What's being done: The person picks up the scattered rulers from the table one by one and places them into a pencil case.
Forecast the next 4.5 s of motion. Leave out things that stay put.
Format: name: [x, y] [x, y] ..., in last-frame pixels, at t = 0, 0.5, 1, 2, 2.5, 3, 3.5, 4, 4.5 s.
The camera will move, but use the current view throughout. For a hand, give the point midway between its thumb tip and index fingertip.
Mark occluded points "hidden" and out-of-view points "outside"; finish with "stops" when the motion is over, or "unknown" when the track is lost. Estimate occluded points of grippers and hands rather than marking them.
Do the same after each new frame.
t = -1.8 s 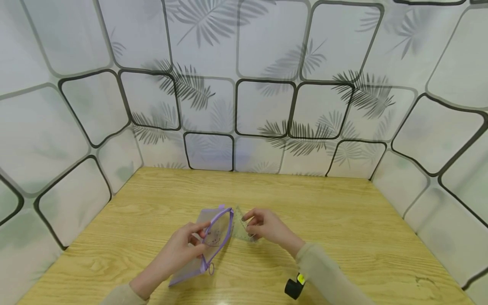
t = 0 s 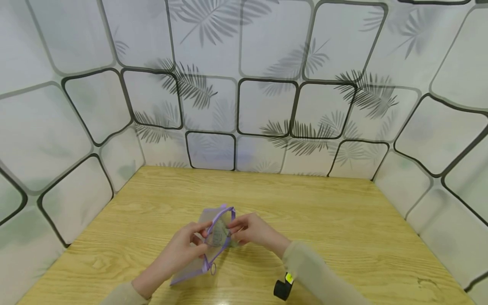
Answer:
clear green triangle ruler: [222, 235] [216, 237] [213, 239] [212, 241] hidden hidden hidden hidden hidden
right hand: [229, 231] [219, 233] [215, 235] [220, 234] [225, 232] [235, 231] [246, 228] [255, 229] [266, 231]

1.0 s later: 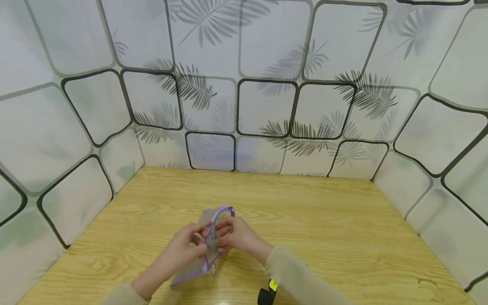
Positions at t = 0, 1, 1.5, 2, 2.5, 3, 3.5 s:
left hand: [208, 235] [209, 235] [210, 238] [212, 242] [213, 241] [217, 237] [218, 239]
right hand: [215, 235] [219, 235] [225, 233] [235, 231] [246, 229] [255, 229] [265, 232]

